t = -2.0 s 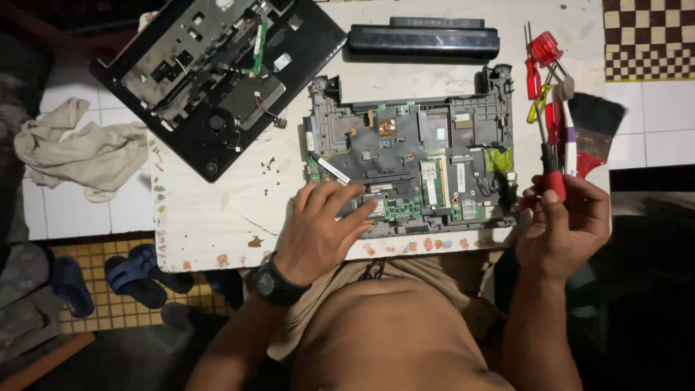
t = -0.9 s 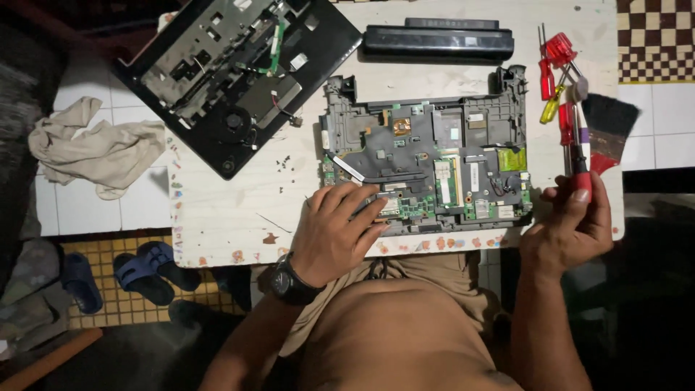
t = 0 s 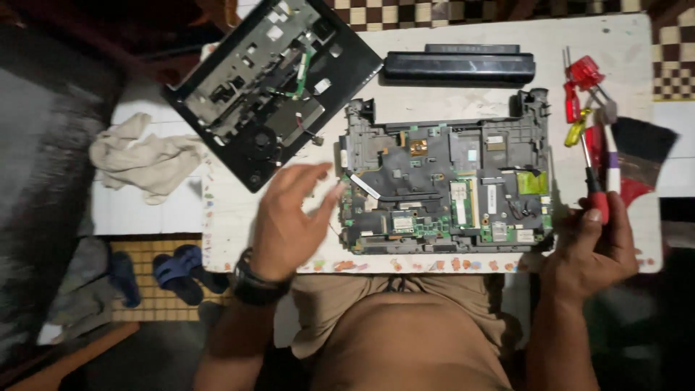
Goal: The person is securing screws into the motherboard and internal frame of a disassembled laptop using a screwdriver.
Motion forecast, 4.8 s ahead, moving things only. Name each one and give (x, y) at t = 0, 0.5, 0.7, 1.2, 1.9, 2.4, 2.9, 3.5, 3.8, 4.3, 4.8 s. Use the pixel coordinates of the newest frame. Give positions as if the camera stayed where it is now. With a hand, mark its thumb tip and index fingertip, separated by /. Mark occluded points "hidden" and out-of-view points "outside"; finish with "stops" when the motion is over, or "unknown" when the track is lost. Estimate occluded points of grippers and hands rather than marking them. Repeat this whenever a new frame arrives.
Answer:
red and black handled screwdriver: (593, 182) (587, 176) (583, 174) stops
short power jack cable with white plug: (306, 130) (307, 130) (306, 131) (357, 167) (446, 225) (491, 266) (494, 263) (509, 262) (525, 255) (541, 250) (534, 245)
left hand: (340, 188)/(330, 165) (305, 120)/(293, 127) (297, 120)/(290, 136) (369, 170)/(365, 159) (446, 222)/(448, 212) (496, 271)/(496, 260) (498, 265)/(500, 258) (503, 261)/(507, 262) (520, 251)/(524, 250) (515, 238)/(521, 224) (512, 239)/(520, 224)
right hand: (595, 210)/(612, 197) (588, 212)/(608, 188) (579, 209)/(602, 187) (578, 208)/(591, 181) (583, 226)/(599, 206) (498, 273)/(499, 264) (499, 274)/(499, 264) (510, 269)/(515, 261) (524, 262)/(526, 257) (533, 235)/(538, 235) (529, 236)/(530, 235)

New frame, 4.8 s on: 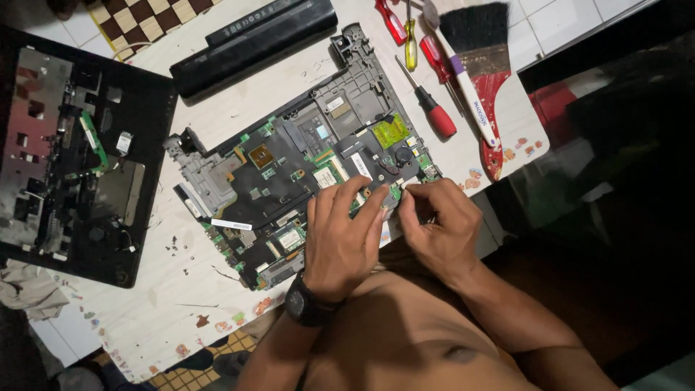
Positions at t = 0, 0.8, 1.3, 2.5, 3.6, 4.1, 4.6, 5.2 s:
short power jack cable with white plug: (413, 198) (406, 193) (402, 208) (424, 203) (419, 199) (418, 189) stops
left hand: (382, 209)/(386, 187) (381, 210)/(387, 190) (394, 212)/(397, 204) (386, 193)/(379, 164) stops
right hand: (405, 190)/(406, 188) (405, 194)/(405, 194) (408, 207)/(401, 208) (406, 188)/(408, 188) (405, 183)/(404, 184) (420, 196)/(437, 182) (424, 188)/(439, 181) (430, 190)/(443, 178)

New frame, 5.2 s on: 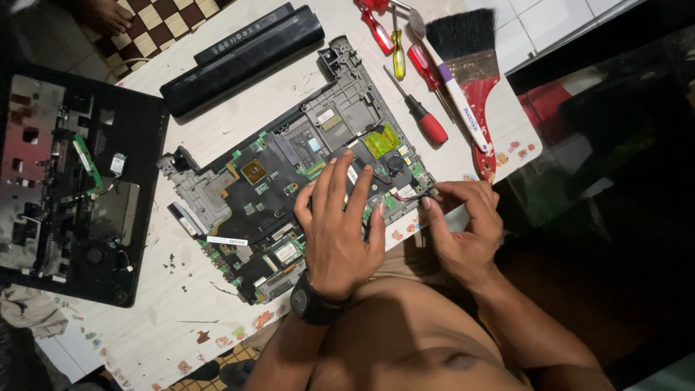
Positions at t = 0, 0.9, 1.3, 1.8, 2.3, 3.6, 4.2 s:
laptop motherboard with black film: (302, 191) (302, 191) (302, 191) (302, 191) (302, 191) (312, 202) (311, 198)
short power jack cable with white plug: (408, 199) (408, 207) (382, 227) (348, 264) stops
left hand: (381, 204)/(372, 169) (381, 207)/(371, 172) (360, 236)/(345, 203) (289, 286)/(263, 271) (299, 276)/(271, 249) (231, 290)/(207, 270) (218, 302)/(191, 280)
right hand: (424, 198)/(436, 186) (423, 199)/(436, 185) (416, 206)/(428, 190) (408, 187)/(411, 167) (462, 155)/(484, 134) (420, 172)/(423, 136) (433, 167)/(436, 132)

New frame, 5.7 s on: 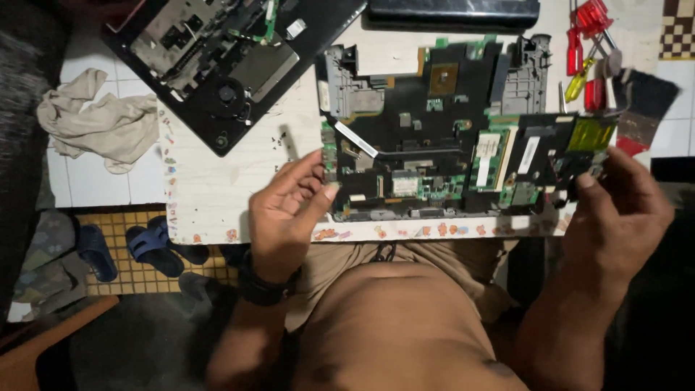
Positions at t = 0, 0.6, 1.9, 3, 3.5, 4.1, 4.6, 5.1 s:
laptop motherboard with black film: (462, 147) (465, 177) (436, 134) (435, 134) (433, 136) (437, 131) stops
left hand: (334, 191)/(319, 150) (309, 154)/(317, 159) (351, 143)/(337, 114) (349, 139)/(336, 111) (347, 144)/(330, 114) (348, 139)/(332, 105) (356, 140)/(337, 103) (362, 147)/(338, 111)
right hand: (584, 176)/(611, 151) (590, 161)/(617, 148) (547, 121)/(552, 98) (538, 130)/(547, 105) (527, 139)/(537, 115) (521, 143)/(538, 112) (521, 137)/(538, 108) (524, 137)/(539, 110)

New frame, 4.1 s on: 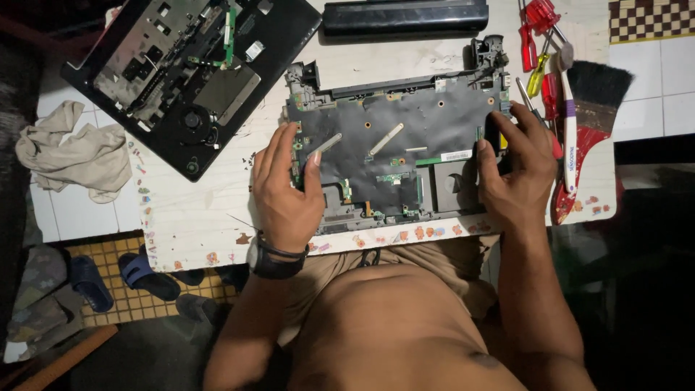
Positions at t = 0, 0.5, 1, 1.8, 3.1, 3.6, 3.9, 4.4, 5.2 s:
left hand: (314, 154)/(293, 124) (321, 154)/(298, 121) (329, 161)/(301, 128) (342, 169)/(299, 127) stops
right hand: (484, 142)/(496, 111) (484, 136)/(497, 107) (488, 136)/(498, 109) (491, 144)/(494, 115) (496, 93)/(516, 53) (493, 93)/(509, 61) (522, 119)/(547, 78) (423, 225)/(414, 206) (425, 232)/(415, 209)

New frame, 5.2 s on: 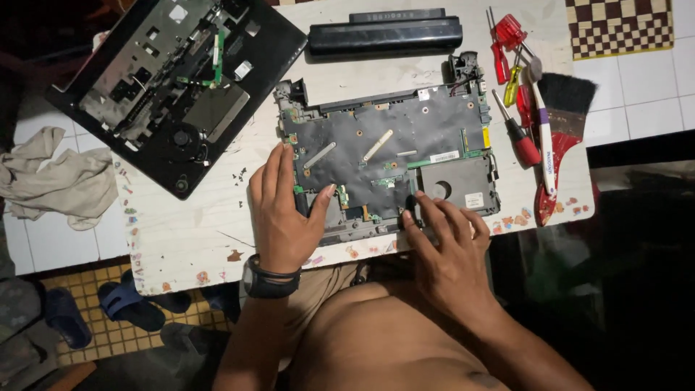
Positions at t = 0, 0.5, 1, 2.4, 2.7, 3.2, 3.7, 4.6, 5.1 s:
red and black handled screwdriver: (515, 130) (515, 130) (515, 130) (510, 155) (510, 154) (509, 156) (478, 202) (386, 264) (403, 250)
tiny black screw: hidden hidden hidden (252, 194) (252, 194) (253, 192) (236, 191) (331, 231) (344, 224)
left hand: (331, 186)/(288, 144) (331, 187)/(289, 146) (330, 188)/(289, 148) (251, 198)/(249, 196) (248, 201)/(246, 195) (251, 196)/(249, 196) (238, 197)/(235, 199) (323, 232)/(330, 238) (335, 224)/(343, 226)
right hand: (415, 239)/(404, 217) (461, 217)/(464, 187) (520, 146)/(532, 134) (518, 163)/(526, 156) (519, 164)/(527, 155) (518, 165)/(528, 157) (488, 204)/(496, 190) (418, 269)/(421, 244) (428, 254)/(423, 233)

